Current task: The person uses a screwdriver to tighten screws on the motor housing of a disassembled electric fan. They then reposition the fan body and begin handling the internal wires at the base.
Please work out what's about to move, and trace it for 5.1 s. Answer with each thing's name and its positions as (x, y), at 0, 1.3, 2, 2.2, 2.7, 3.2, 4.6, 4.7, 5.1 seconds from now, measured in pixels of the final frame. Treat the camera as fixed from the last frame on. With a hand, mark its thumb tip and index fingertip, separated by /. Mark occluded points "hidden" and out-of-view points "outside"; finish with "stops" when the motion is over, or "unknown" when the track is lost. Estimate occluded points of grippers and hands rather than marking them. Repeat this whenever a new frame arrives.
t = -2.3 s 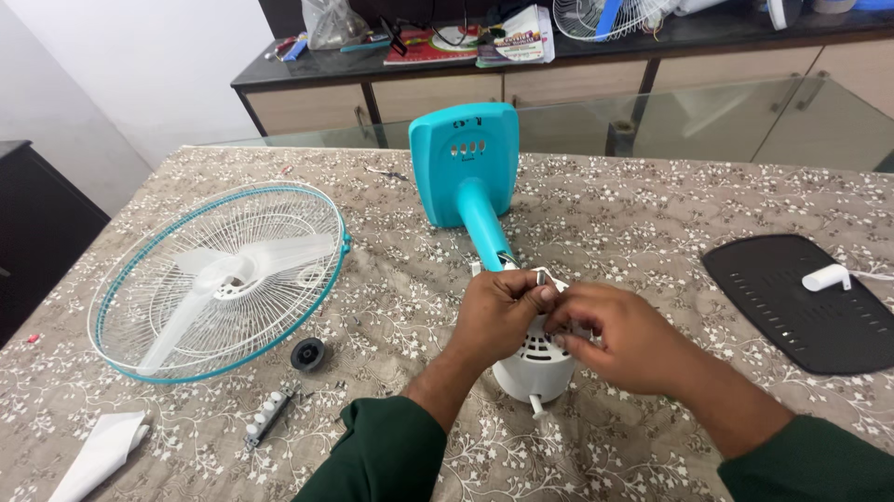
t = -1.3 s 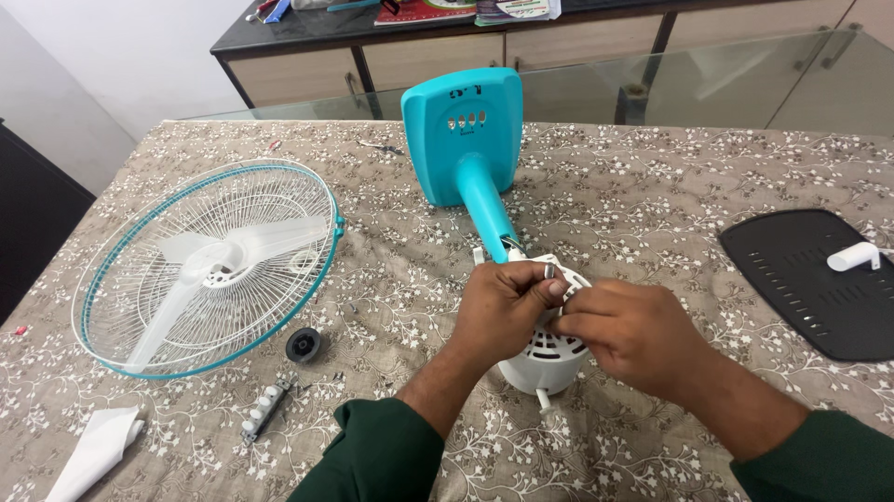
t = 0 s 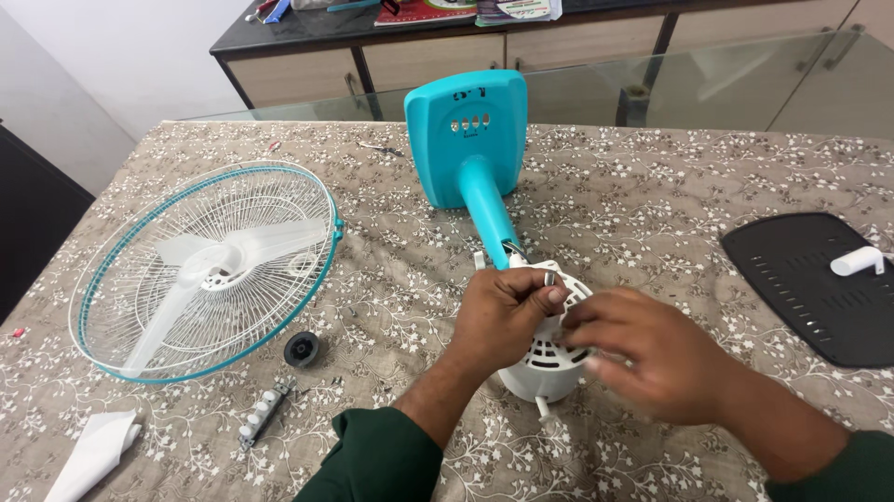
green-handled screwdriver: hidden (612, 289) (577, 294) (576, 297) (567, 299) (570, 296) (577, 299) (570, 298) (587, 300)
right hand: (596, 360)/(578, 345) (611, 303)/(605, 273) (578, 308)/(586, 261) (593, 306)/(592, 276) (581, 306)/(578, 284) (568, 295)/(577, 275) (565, 297)/(593, 284) (578, 310)/(588, 285) (578, 298)/(606, 291)

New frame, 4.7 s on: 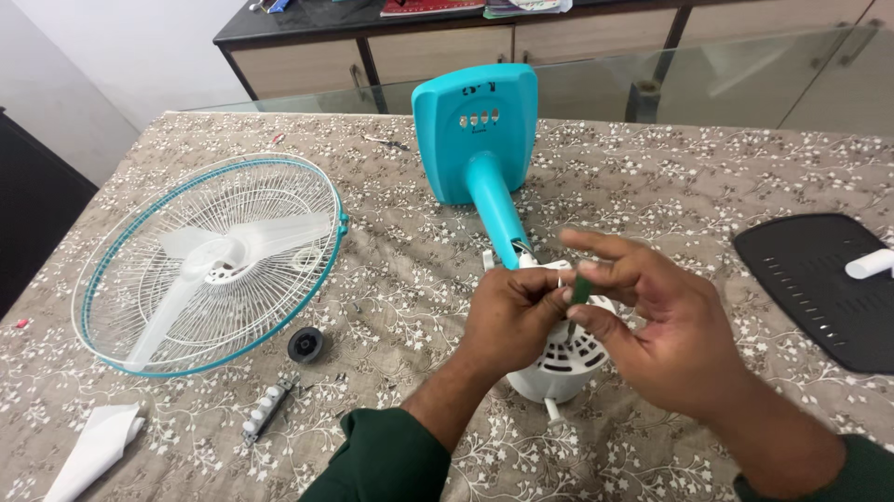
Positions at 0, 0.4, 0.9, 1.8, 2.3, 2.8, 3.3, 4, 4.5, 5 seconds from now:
turquoise fan body with white motor housing: (497, 219) (496, 224) (495, 222) (501, 225) (503, 222) (498, 213) (498, 215) (506, 220) (500, 222) (474, 238)
green-handled screwdriver: (578, 301) (595, 304) (583, 305) (588, 322) (618, 304) (600, 286) (598, 278) (583, 308) (657, 254) (515, 279)
left hand: (574, 294)/(582, 286) (576, 296)/(576, 305) (577, 290)/(580, 292) (577, 298)/(579, 303) (577, 303)/(576, 294) (570, 271)/(573, 268) (573, 275)/(570, 275) (575, 305)/(577, 299) (562, 300)/(565, 307) (496, 326)/(501, 333)
right hand: (587, 314)/(597, 289) (586, 302)/(615, 295) (577, 307)/(600, 294) (579, 330)/(603, 311) (616, 311)/(651, 279) (600, 291)/(629, 257) (596, 283)/(621, 246) (573, 331)/(593, 295) (680, 236)/(715, 198) (519, 226)/(488, 274)

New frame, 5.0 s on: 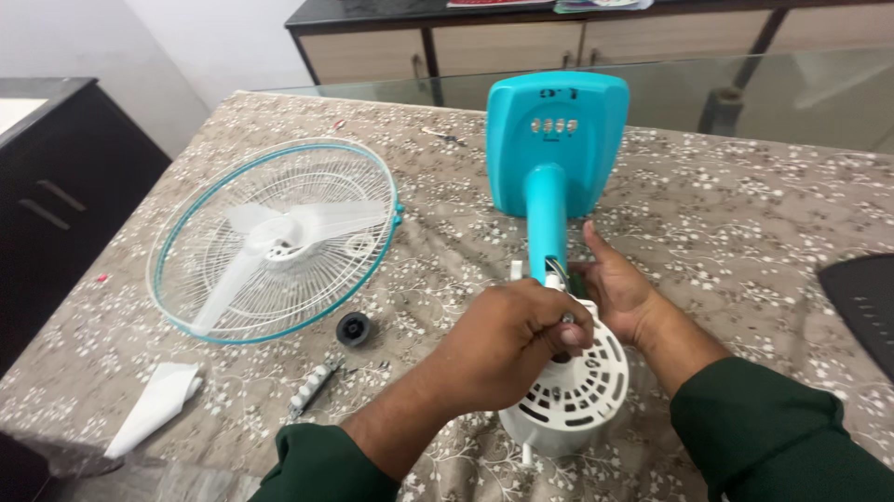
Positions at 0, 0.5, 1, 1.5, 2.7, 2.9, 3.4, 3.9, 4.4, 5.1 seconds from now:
turquoise fan body with white motor housing: (546, 237) (666, 211) (761, 271) (753, 279) (797, 272) (792, 271) (793, 270) (794, 268) (783, 267) (775, 269)
green-handled screwdriver: (578, 283) (630, 284) (691, 333) (685, 350) (658, 268) (648, 269) (651, 271) (651, 271) (649, 276) (640, 282)
left hand: (573, 332)/(578, 339) (548, 294)/(554, 305) (595, 265)/(600, 281) (590, 286)/(590, 284) (618, 268)/(614, 277) (615, 267)/(616, 273) (611, 264)/(610, 278) (613, 264)/(611, 276) (611, 266)/(612, 277) (613, 272)/(616, 275)
right hand: (590, 229)/(548, 274) (635, 227)/(622, 244) (712, 271)/(700, 287) (719, 285)/(689, 306) (636, 268)/(677, 216) (632, 275)/(665, 223) (633, 274)/(672, 223) (635, 272)/(677, 222) (622, 286)/(663, 228) (630, 284)/(660, 244)

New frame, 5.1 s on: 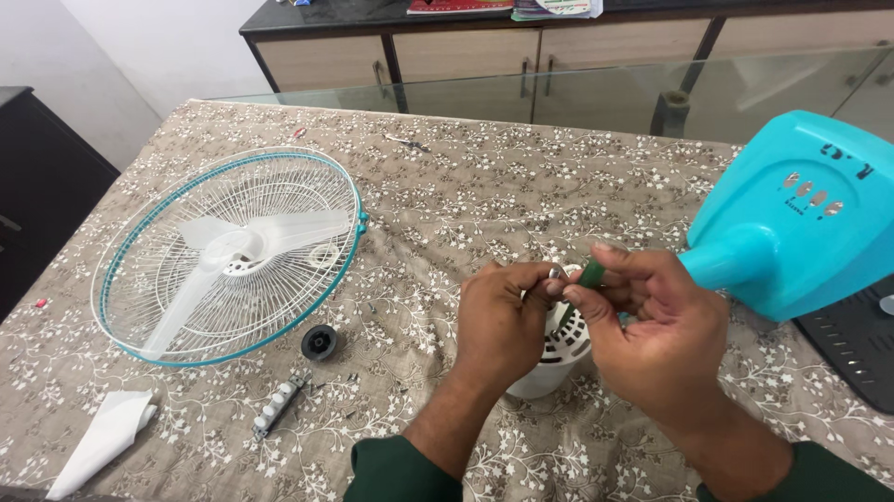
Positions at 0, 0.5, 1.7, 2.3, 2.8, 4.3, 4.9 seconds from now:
turquoise fan body with white motor housing: (705, 266) (704, 269) (696, 278) (728, 267) (709, 271) (699, 275) (687, 275)
green-handled screwdriver: (584, 286) (586, 292) (546, 399) (643, 283) (626, 293) (595, 296) (573, 302)
left hand: (561, 276)/(563, 279) (555, 285)/(562, 284) (562, 287)/(562, 291) (563, 288)/(563, 287) (563, 286)/(562, 287) (620, 316)/(623, 279) (609, 329)/(567, 296)
right hand: (575, 288)/(599, 249) (587, 302)/(594, 259) (519, 452)/(543, 387) (683, 237)/(650, 286) (695, 249)/(626, 296) (586, 312)/(569, 287) (576, 323)/(557, 315)

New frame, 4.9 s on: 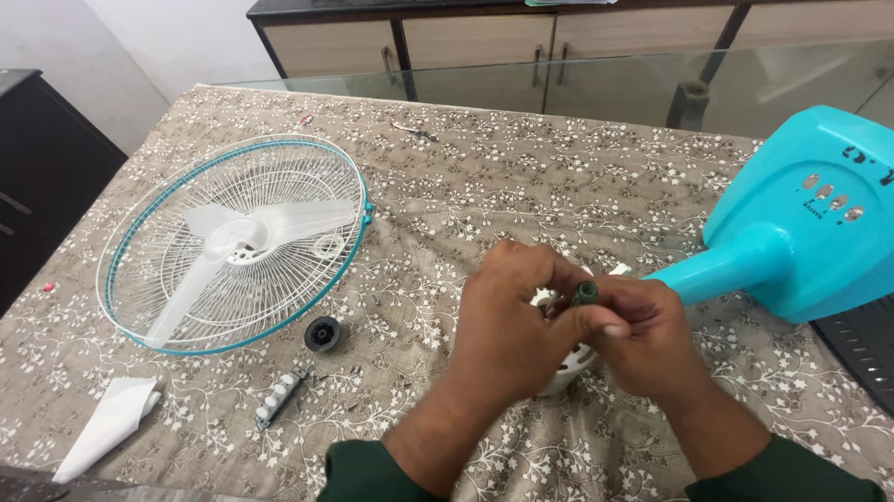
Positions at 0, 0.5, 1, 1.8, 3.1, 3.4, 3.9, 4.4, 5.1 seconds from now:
turquoise fan body with white motor housing: (704, 272) (707, 274) (704, 275) (704, 276) (706, 266) (707, 266) (714, 268) (724, 269) (724, 272)
green-handled screwdriver: (584, 296) (590, 298) (593, 295) (589, 320) (619, 299) (609, 301) (591, 298) (605, 300) (576, 306)
left hand: (620, 325)/(578, 290) (613, 327)/(568, 309) (592, 307)/(610, 272) (635, 361)/(575, 314) (569, 291)/(573, 290) (569, 291)/(571, 290) (570, 287)/(579, 281) (570, 292)/(574, 288) (564, 289)/(568, 293)
right hand: (586, 318)/(567, 309) (586, 323)/(581, 292) (582, 328)/(571, 314) (583, 345)/(563, 303) (597, 322)/(611, 281) (587, 326)/(596, 285) (570, 323)/(588, 267) (580, 328)/(598, 259) (578, 322)/(583, 299)

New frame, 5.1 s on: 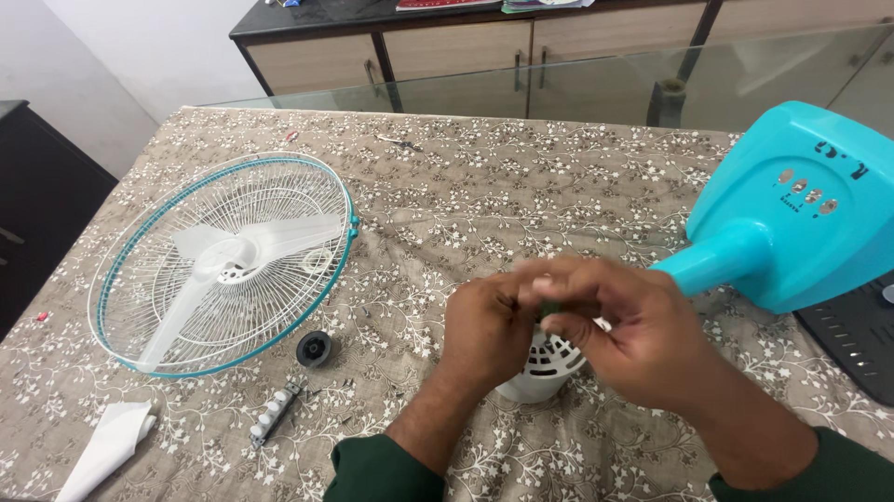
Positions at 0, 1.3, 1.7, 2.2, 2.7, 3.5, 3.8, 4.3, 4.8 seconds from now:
turquoise fan body with white motor housing: (691, 268) (689, 269) (681, 274) stops
green-handled screwdriver: (549, 310) (583, 308) (562, 310) (567, 306) (567, 301) (567, 292) (569, 293) (567, 298) (565, 304)
left hand: (541, 293)/(546, 296) (554, 304)/(555, 295) (535, 270)/(538, 237) (607, 312)/(587, 296) (581, 320)/(587, 295) (577, 299)/(578, 272) (581, 304)/(577, 274) (580, 310)/(570, 281) (568, 325)/(575, 287)
right hand: (552, 325)/(556, 303) (559, 306)/(593, 290) (542, 338)/(557, 326) (561, 323)/(549, 312) (551, 334)/(540, 315) (563, 330)/(551, 327) (568, 323)/(553, 324) (562, 324)/(548, 332) (560, 327)/(544, 311)

